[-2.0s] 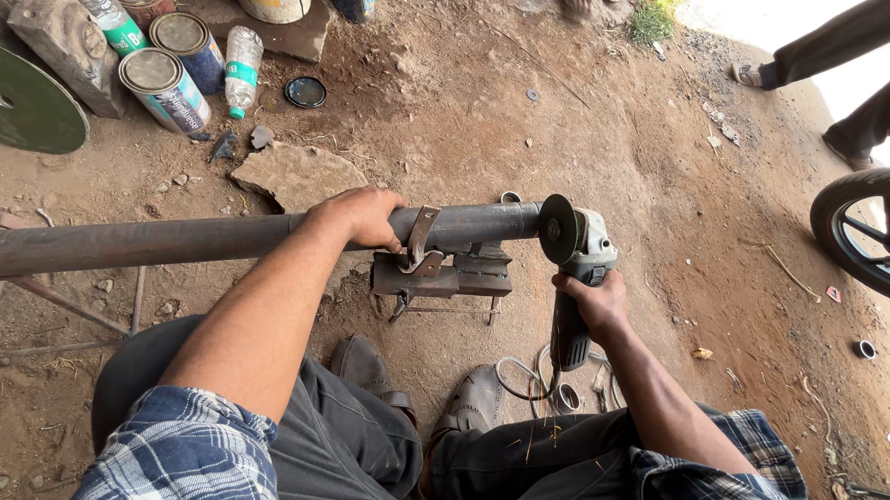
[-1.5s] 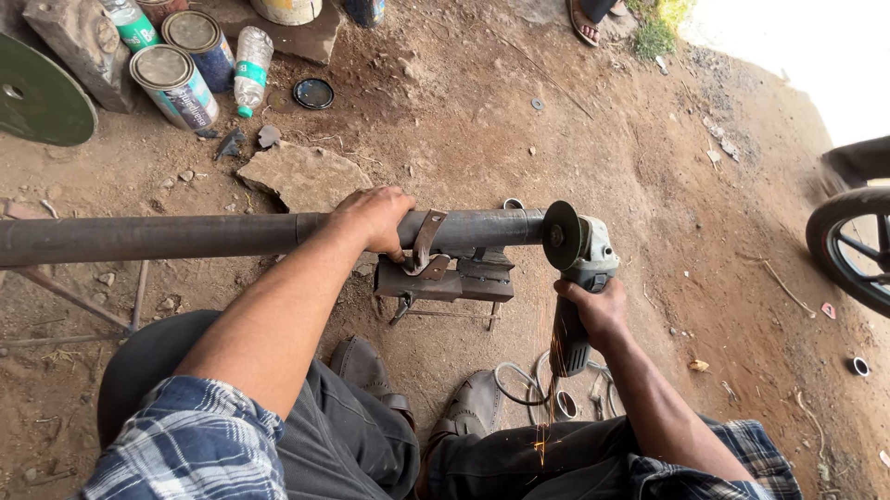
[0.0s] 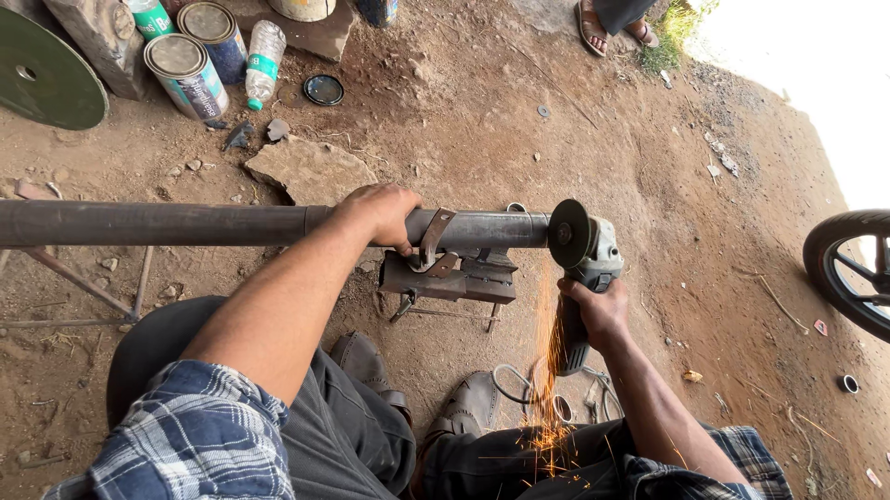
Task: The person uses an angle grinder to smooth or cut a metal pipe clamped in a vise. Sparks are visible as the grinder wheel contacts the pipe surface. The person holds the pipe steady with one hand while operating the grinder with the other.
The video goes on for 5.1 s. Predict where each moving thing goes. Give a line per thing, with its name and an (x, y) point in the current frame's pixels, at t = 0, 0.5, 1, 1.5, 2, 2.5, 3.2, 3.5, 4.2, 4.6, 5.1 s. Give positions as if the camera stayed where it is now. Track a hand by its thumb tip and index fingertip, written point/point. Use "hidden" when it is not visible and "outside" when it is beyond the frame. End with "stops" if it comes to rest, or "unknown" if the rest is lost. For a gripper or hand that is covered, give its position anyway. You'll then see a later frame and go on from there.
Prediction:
angle grinder: (588, 271) (586, 273) (587, 273) (596, 272) (598, 267) (596, 262) (596, 267) (597, 269) (639, 284) (581, 269) (583, 269)
long dark metal pipe: (282, 225) (281, 225) (283, 227) (284, 227) (272, 232) (290, 222) (291, 217) (292, 221) (328, 209) (275, 219) (275, 219)
left hand: (407, 258)/(412, 213) (412, 254)/(417, 216) (408, 261)/(418, 212) (407, 263)/(418, 213) (358, 263)/(365, 219) (387, 258)/(390, 218) (397, 254)/(398, 210) (395, 252)/(399, 209) (434, 247)/(457, 203) (374, 254)/(387, 206) (377, 253)/(388, 203)
right hand: (563, 287)/(570, 285) (562, 289)/(573, 283) (562, 290)/(571, 289) (572, 285)/(581, 277) (576, 276)/(584, 275) (571, 279)/(578, 271) (570, 284)/(583, 278) (573, 285)/(582, 281) (621, 304)/(641, 290) (557, 286)/(566, 281) (559, 287)/(569, 282)

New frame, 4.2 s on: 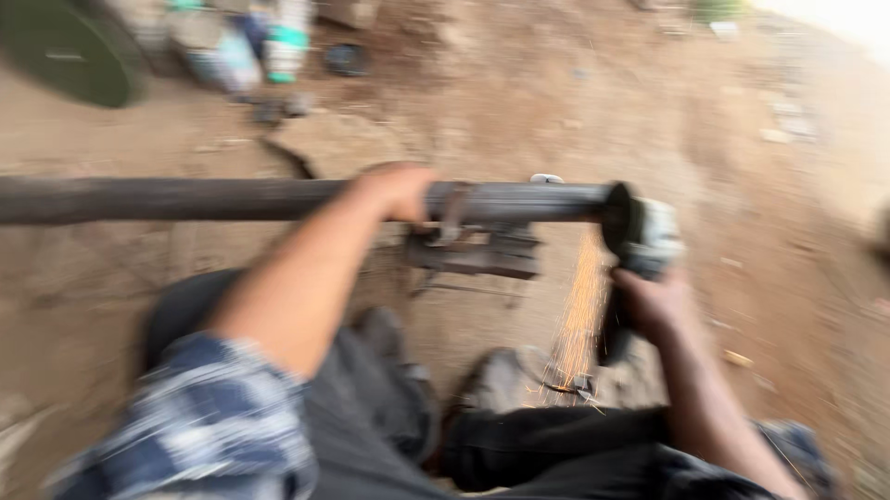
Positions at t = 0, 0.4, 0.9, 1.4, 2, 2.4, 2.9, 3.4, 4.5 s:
angle grinder: (638, 257) (577, 245) stops
long dark metal pipe: (306, 199) (249, 212) stops
left hand: (422, 231)/(443, 184) (358, 243)/(369, 191) (361, 242)/(369, 188) (366, 240)/(372, 197) (367, 237)/(379, 193) (368, 236)/(381, 193) (370, 242)/(379, 196) (369, 236)/(381, 195) (373, 234)/(387, 188)
right hand: (620, 279)/(640, 263) (552, 265)/(562, 258) stops

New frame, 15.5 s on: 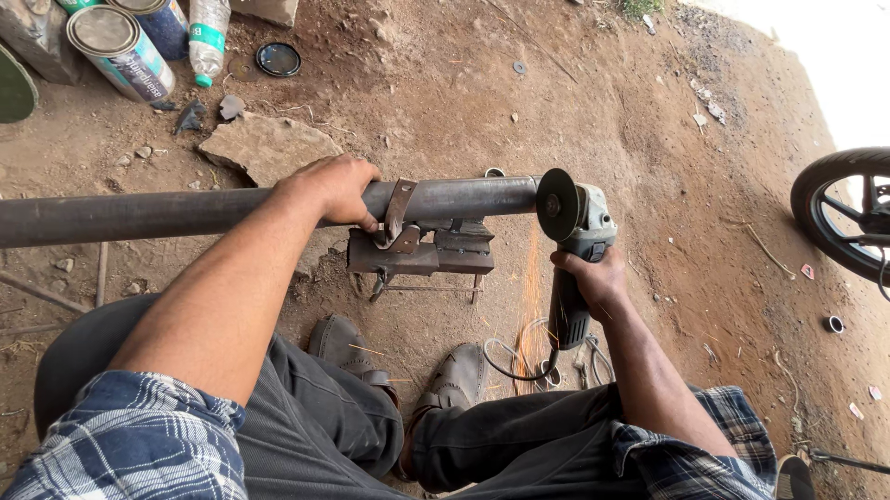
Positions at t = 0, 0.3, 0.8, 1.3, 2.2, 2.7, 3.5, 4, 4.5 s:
angle grinder: (580, 240) (582, 241) (582, 240) (583, 239) (581, 239) (584, 237) (580, 240) (562, 236) (566, 240)

